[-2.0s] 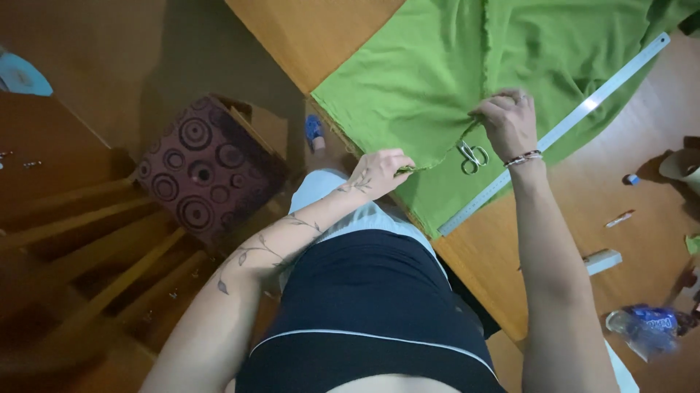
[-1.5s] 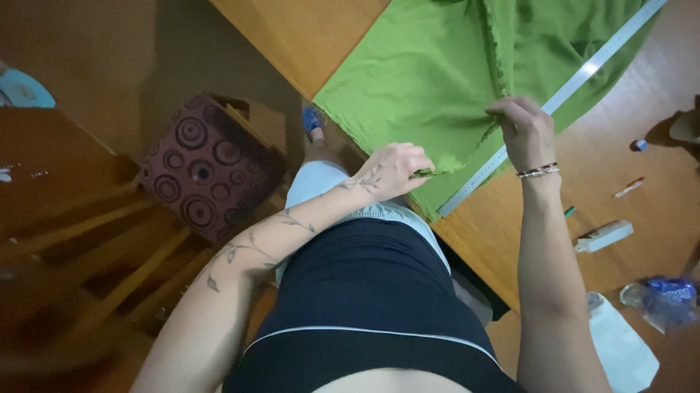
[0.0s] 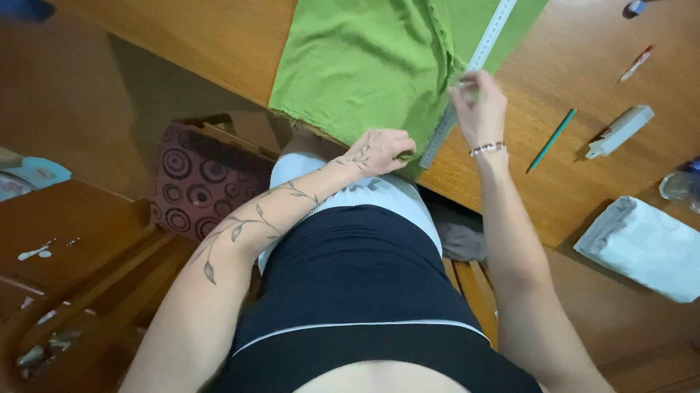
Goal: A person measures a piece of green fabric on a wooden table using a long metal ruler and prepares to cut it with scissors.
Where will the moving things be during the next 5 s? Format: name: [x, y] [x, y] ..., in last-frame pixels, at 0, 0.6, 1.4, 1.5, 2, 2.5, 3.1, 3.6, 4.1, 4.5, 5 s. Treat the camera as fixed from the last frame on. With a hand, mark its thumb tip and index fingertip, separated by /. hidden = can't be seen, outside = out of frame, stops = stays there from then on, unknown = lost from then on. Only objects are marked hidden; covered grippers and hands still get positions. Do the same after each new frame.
green fabric: [383, 60] [384, 49] [372, 66] [368, 68] [360, 71] [309, 62] [285, 25] [289, 41] [364, 62] [363, 70] [363, 69]
left hand: [406, 163]/[407, 155] [399, 170]/[400, 156] [299, 107]/[316, 88] [279, 99]/[303, 85] [276, 90]/[275, 81] [246, 82]/[244, 83] [213, 64]/[201, 60] [241, 81]/[221, 51] [255, 90]/[263, 82] [254, 88]/[272, 83] [257, 86]/[279, 79]
right hand: [448, 90]/[453, 86] [408, 142]/[436, 121] [421, 134]/[425, 131] [421, 134]/[424, 129] [415, 122]/[418, 115] outside outside outside [417, 142]/[419, 134] [424, 146]/[427, 138] [420, 151]/[422, 144]

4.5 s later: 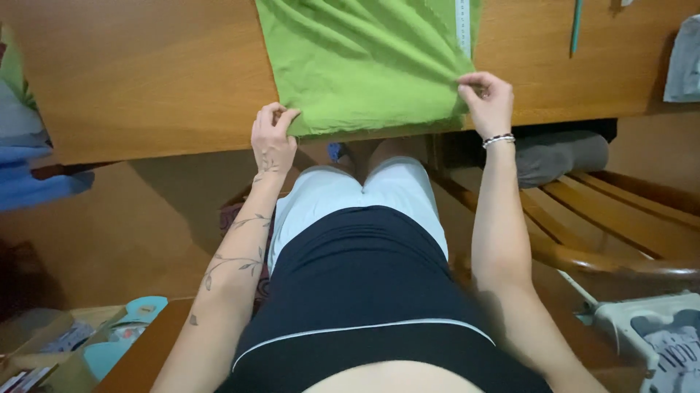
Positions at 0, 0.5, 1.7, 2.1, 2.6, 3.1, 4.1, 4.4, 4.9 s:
green fabric: [366, 55] [364, 55] [366, 56] [367, 52] [369, 48] [366, 48] outside outside outside
left hand: [282, 130]/[296, 115] [284, 126]/[299, 108] [307, 137]/[291, 98] [329, 113]/[342, 92] [329, 102]/[336, 76] [339, 109]/[339, 75] outside outside outside
right hand: [458, 87]/[457, 78] [454, 96]/[453, 88] [457, 85]/[456, 80] [457, 78]/[456, 73] [458, 93]/[457, 88] [456, 97]/[454, 94] [466, 101]/[464, 97] [465, 95]/[463, 93] [470, 98]/[469, 95]

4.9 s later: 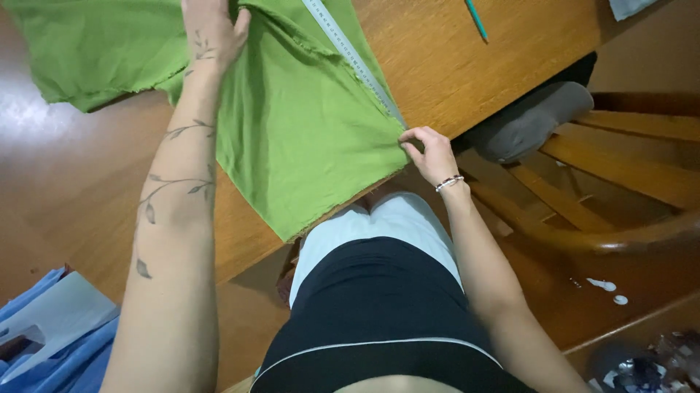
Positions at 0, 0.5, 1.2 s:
green fabric: [290, 98] [298, 102] [300, 109]

